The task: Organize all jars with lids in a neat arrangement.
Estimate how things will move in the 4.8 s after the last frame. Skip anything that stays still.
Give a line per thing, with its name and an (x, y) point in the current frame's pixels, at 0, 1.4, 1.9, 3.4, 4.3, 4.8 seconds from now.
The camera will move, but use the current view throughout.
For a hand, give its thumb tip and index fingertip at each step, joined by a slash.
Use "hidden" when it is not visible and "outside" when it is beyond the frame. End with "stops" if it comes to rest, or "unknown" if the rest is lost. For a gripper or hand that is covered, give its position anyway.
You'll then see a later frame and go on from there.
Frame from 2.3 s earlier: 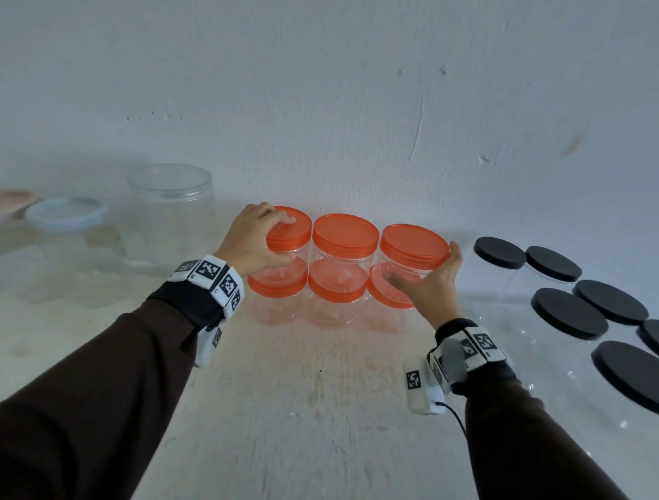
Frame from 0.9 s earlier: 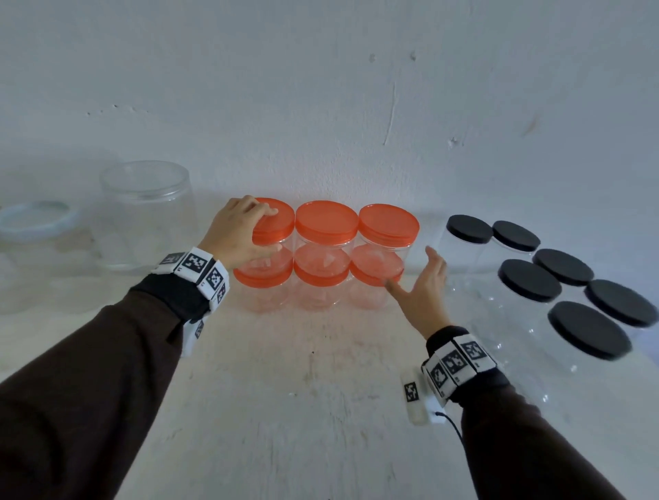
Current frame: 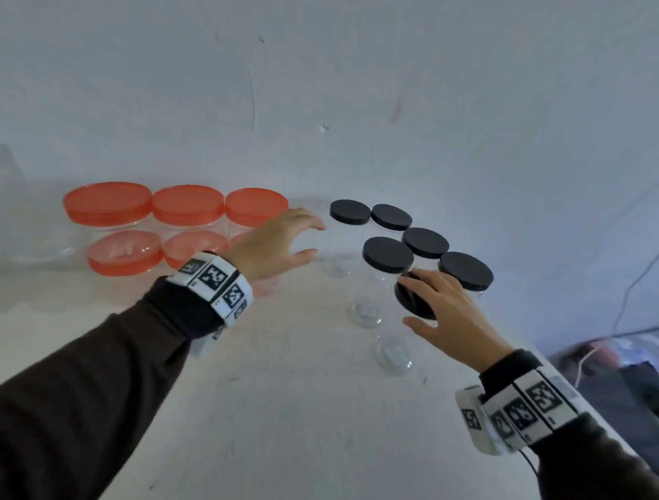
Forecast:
clear jar with black lid: (377, 281) (237, 289) (239, 287) (238, 288) (301, 285) (312, 283)
clear jar with black lid: (406, 323) (319, 258) (309, 247) (320, 230) stops
clear jar with black lid: (343, 238) (343, 238) (343, 238) (354, 245) (410, 237) (410, 237)
clear jar with black lid: (456, 289) (456, 289) (456, 289) (456, 289) (456, 289) (433, 305)
left hand: (319, 251)/(324, 227) (257, 281)/(228, 243) (258, 278)/(228, 238) (255, 279)/(227, 237) (327, 279)/(308, 242) (334, 280)/(317, 243)
right hand: (401, 320)/(398, 279) (316, 273)/(313, 234) (302, 253)/(302, 217) (351, 237)/(346, 221) (418, 275)/(433, 257) (422, 292)/(436, 278)

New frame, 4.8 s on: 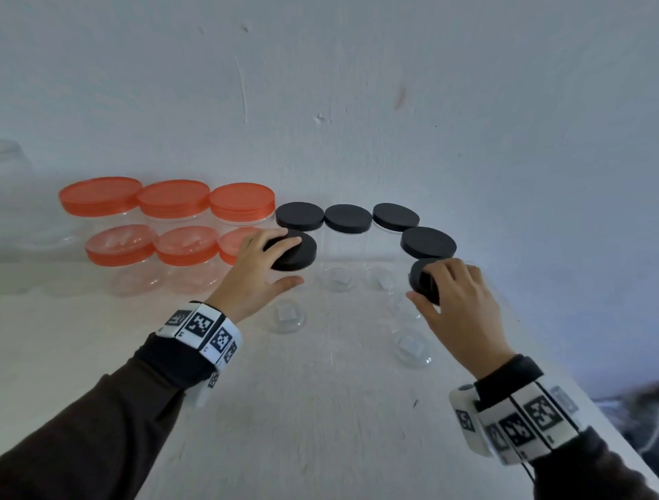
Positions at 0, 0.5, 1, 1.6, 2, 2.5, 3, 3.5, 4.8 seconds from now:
clear jar with black lid: (424, 314) (349, 295) (345, 279) (344, 276) (344, 275) stops
clear jar with black lid: (418, 265) (418, 265) (418, 265) (418, 265) (418, 265) (418, 265) (434, 268) (440, 265) (440, 265)
left hand: (308, 279)/(297, 239) (301, 284)/(298, 237) (297, 279)/(299, 235) (298, 280)/(300, 236) (299, 281)/(300, 236) (327, 257)/(322, 231) (351, 261)/(349, 242) (350, 261)/(348, 240) (348, 259)/(347, 236)
right hand: (410, 299)/(429, 283) (348, 315)/(346, 261) (346, 297)/(342, 246) (344, 292)/(343, 243) (343, 291)/(342, 243) (378, 252)/(389, 227) (429, 263)/(441, 232) (411, 243)/(428, 209) (400, 222)/(411, 199)

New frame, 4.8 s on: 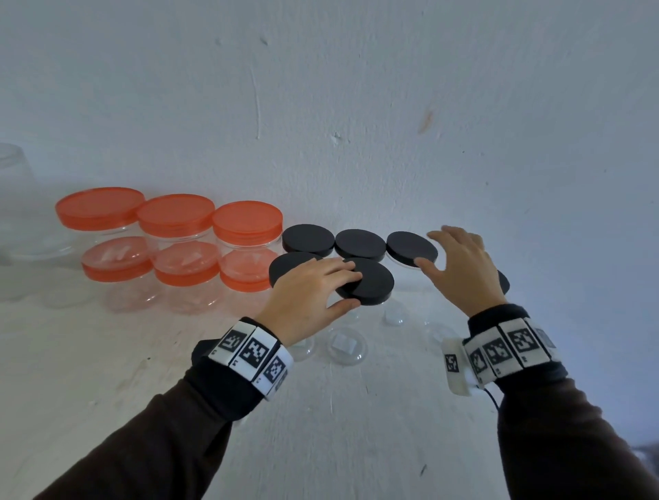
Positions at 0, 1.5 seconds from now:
clear jar with black lid: (462, 310) (411, 318)
left hand: (358, 298)/(359, 271) (313, 307)/(290, 262)
right hand: (418, 258)/(431, 232) (409, 308)/(423, 270)

